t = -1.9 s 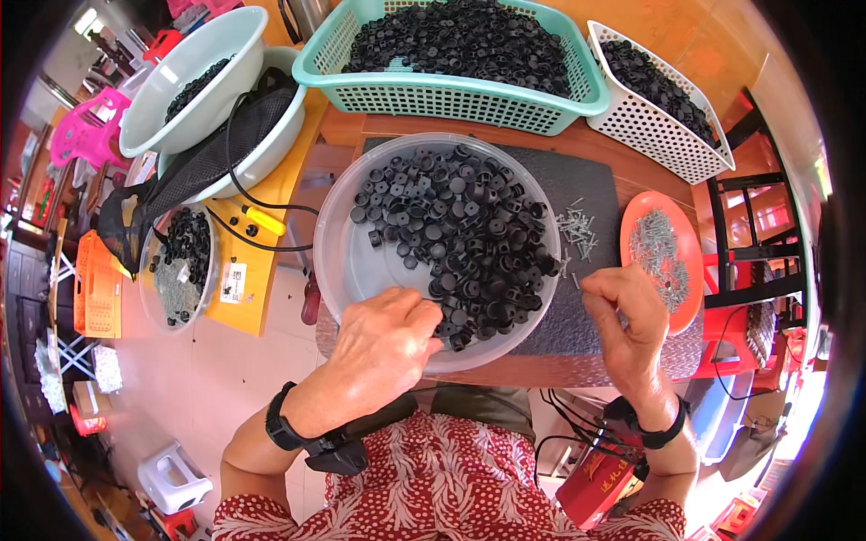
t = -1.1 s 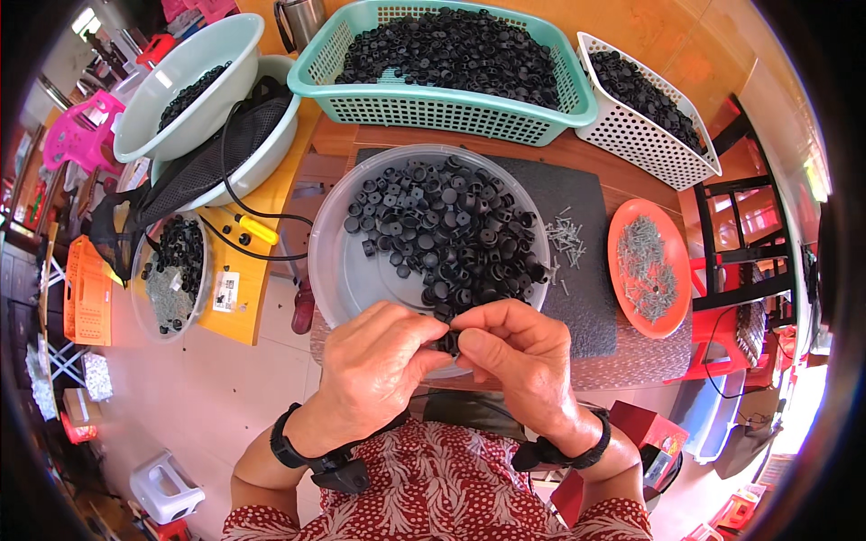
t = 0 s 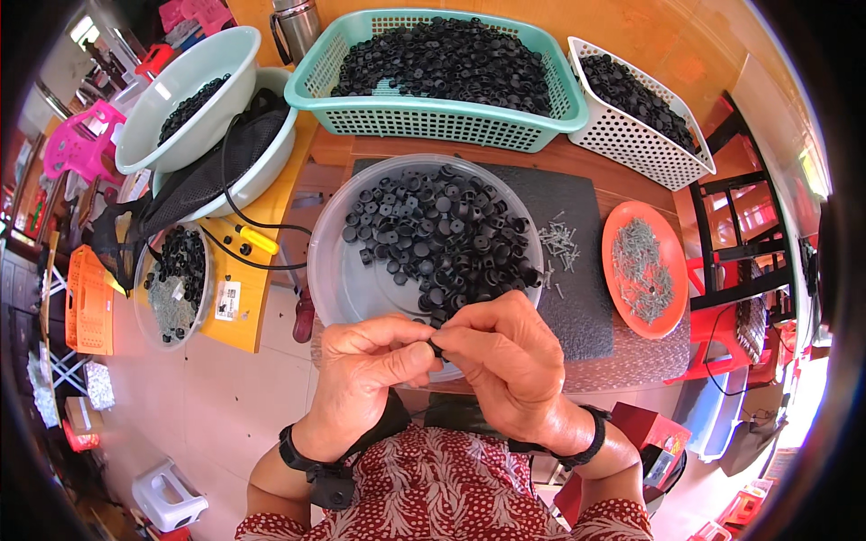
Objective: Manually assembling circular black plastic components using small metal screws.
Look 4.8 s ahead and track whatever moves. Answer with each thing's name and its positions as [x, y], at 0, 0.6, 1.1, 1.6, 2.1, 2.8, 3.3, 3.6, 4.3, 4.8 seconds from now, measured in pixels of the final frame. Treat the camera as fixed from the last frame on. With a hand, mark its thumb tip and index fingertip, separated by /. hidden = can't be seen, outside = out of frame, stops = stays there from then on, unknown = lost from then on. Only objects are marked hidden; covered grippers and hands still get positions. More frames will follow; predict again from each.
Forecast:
small metal screw: [559, 291] [559, 291] hidden hidden hidden [461, 346] [465, 344] [459, 348] [450, 348] [448, 349]
left hand: [430, 352]/[434, 338] [433, 342]/[447, 324] [418, 353]/[431, 330] [421, 346]/[423, 325] [427, 355]/[437, 330] [438, 357]/[444, 330] [441, 358]/[447, 334] [439, 357]/[445, 332] [431, 355]/[433, 329] [434, 359]/[436, 330]
right hand: [467, 352]/[450, 335] [461, 329]/[467, 314] [569, 309]/[577, 296] [561, 292]/[563, 277] [576, 311]/[574, 297] [472, 355]/[475, 339] [468, 355]/[476, 338] [469, 352]/[473, 339] [462, 348]/[467, 341] [463, 350]/[467, 343]

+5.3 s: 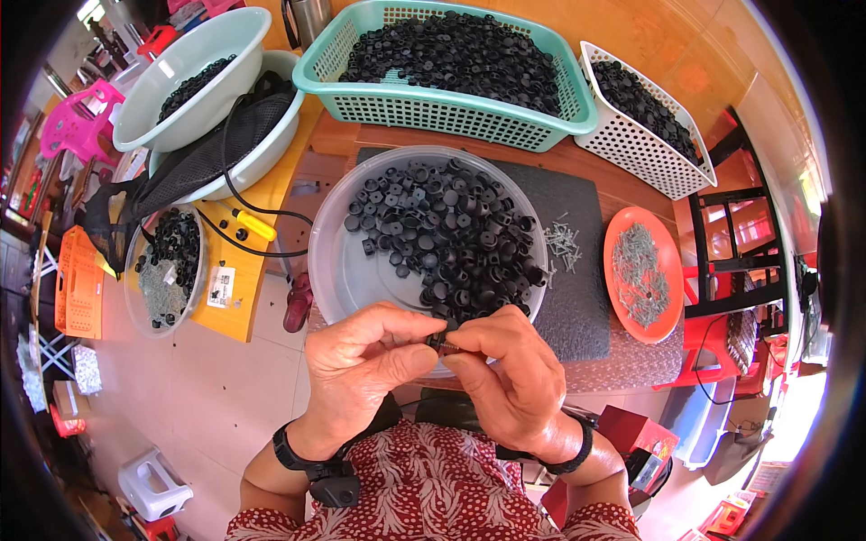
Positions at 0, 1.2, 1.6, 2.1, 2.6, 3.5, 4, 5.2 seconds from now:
small black plastic insert: [436, 342] [386, 317] [404, 323] [410, 323] [423, 332] [436, 335] [436, 334] [443, 341]
round black plastic cap: hidden [423, 337] [437, 322] [437, 331] [453, 327] [455, 328] [453, 328] [450, 340]
small metal screw: [449, 348] [402, 320] [419, 323] [423, 324] [438, 333] hidden hidden hidden
left hand: [434, 357]/[434, 327] [386, 330]/[382, 305] [407, 334]/[404, 310] [402, 331]/[408, 309] [418, 344]/[411, 319] [440, 347]/[431, 323] [440, 347]/[429, 326] [456, 373]/[446, 321]
right hand: [455, 353]/[463, 340] [449, 345]/[430, 326] [450, 341]/[449, 311] [445, 352]/[441, 315] [463, 342]/[460, 303] [469, 334]/[455, 305] [465, 336]/[456, 306] [462, 346]/[459, 325]

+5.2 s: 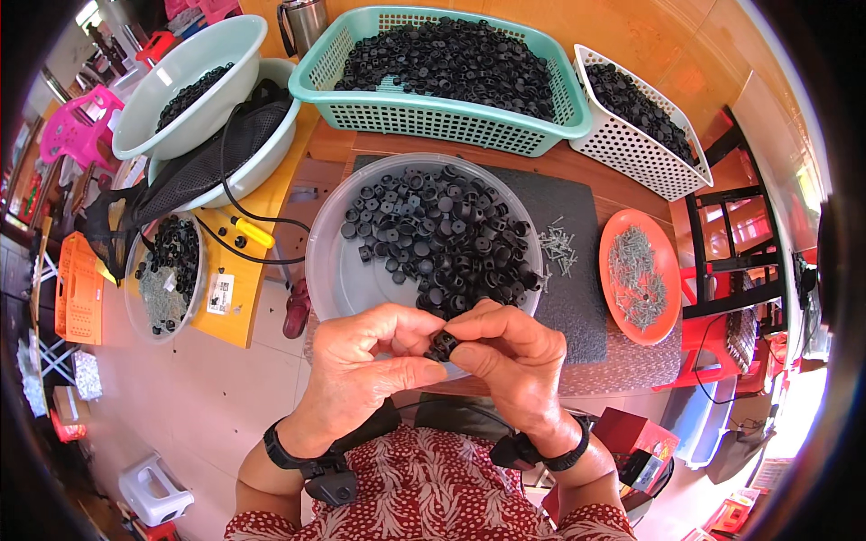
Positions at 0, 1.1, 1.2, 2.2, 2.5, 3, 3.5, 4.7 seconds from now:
left hand: [451, 378]/[442, 327] [451, 376]/[443, 327] [450, 374]/[443, 326] [454, 378]/[434, 346] [460, 377]/[432, 343] [420, 336]/[412, 293] [402, 340]/[406, 321] [425, 350]/[425, 334]
right hand: [457, 351]/[454, 331] [456, 349]/[456, 331] [455, 350]/[455, 334] [456, 363]/[459, 348] [454, 362]/[460, 344] [576, 245]/[581, 237] [654, 157]/[654, 139] [569, 331]/[571, 322]

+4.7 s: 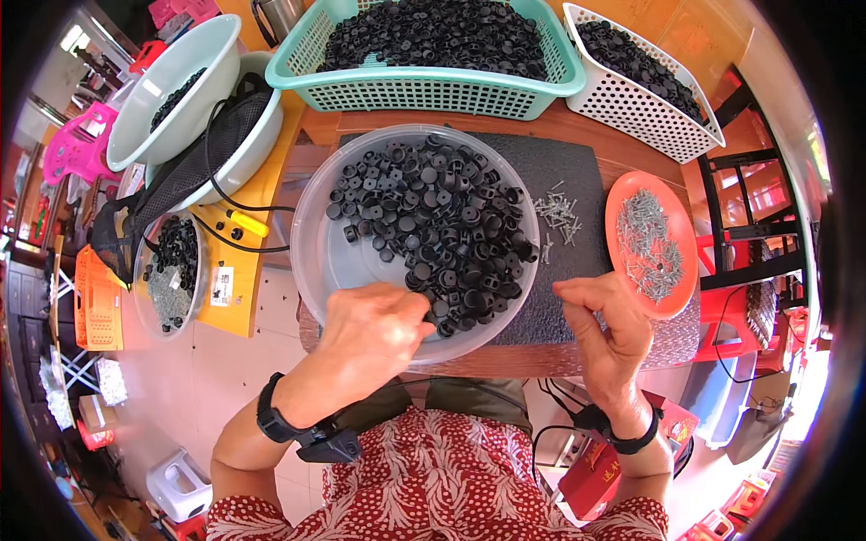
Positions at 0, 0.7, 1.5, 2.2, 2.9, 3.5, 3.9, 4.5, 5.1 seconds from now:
small black plastic insert: hidden [436, 348] [431, 344] [409, 337] [406, 327] [417, 327] [422, 337] [428, 339] [405, 313]
small metal screw: hidden [546, 256] [546, 256] [546, 256] [547, 260] [525, 293] [440, 341] [441, 335] [396, 307]
left hand: [421, 330]/[419, 313] [434, 363]/[432, 336] [434, 366]/[429, 325] [413, 347]/[404, 319] [406, 335]/[399, 313] [409, 336]/[415, 308] [414, 348]/[419, 318] [424, 352]/[428, 322] [412, 321]/[406, 299]
right hand: [573, 306]/[573, 296] [457, 349]/[456, 329] [444, 351]/[449, 335] [497, 327]/[513, 309] [558, 274]/[565, 272] [539, 318]/[539, 293] [456, 356]/[456, 341] [454, 344]/[454, 331] [420, 303]/[426, 290]

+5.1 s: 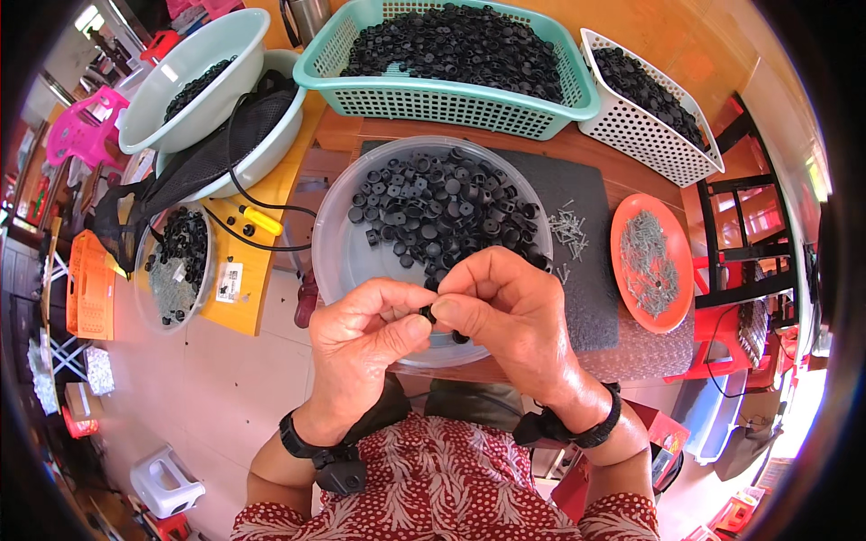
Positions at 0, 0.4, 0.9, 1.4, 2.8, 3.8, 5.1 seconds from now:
small black plastic insert: [428, 314] [376, 294] [385, 317] [406, 323] [444, 383] [437, 380] [448, 365]
round black plastic cap: hidden [424, 316] [431, 320] [437, 325] [469, 371] [456, 365] [456, 364]
small metal screw: [417, 309] [391, 292] [399, 316] [421, 324] [456, 382] hidden hidden
left hand: [435, 322]/[428, 301] [377, 302]/[378, 281] [377, 331]/[383, 303] [403, 333]/[407, 307] [441, 404]/[429, 373] [449, 391]/[435, 372] [451, 387]/[444, 346]
right hand: [445, 304]/[449, 293] [446, 326]/[442, 310] [446, 340]/[442, 323] [440, 345]/[443, 311] [483, 385]/[471, 345] [463, 379]/[461, 345] [464, 377]/[468, 350]

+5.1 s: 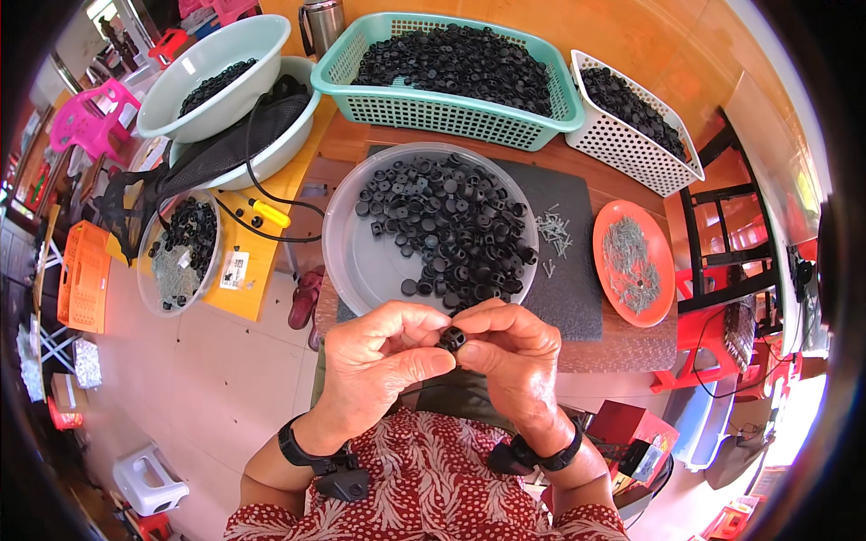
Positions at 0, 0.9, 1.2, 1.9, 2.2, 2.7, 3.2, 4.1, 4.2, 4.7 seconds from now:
small black plastic insert: [447, 339] [452, 344] [455, 347] [454, 350] [452, 351] [460, 355] [458, 347] hidden hidden hidden
round black plastic cap: [453, 338] [457, 345] [459, 345] [456, 350] [454, 351] [463, 355] [460, 347] hidden hidden hidden
left hand: [449, 359]/[443, 321] [458, 368]/[452, 326] [461, 367]/[454, 329] [458, 370]/[449, 337] [456, 372]/[448, 341] [472, 375]/[453, 345] [468, 370]/[456, 345] [379, 289]/[380, 262] [380, 287]/[380, 263] [412, 308]/[413, 279]
right hand: [460, 353]/[464, 325] [463, 357]/[470, 338] [464, 354]/[470, 338] [462, 357]/[468, 342] [461, 360]/[467, 343] [464, 367]/[473, 350] [464, 361]/[472, 341] [647, 127]/[649, 135] [657, 116]/[661, 124] [612, 169]/[613, 157]

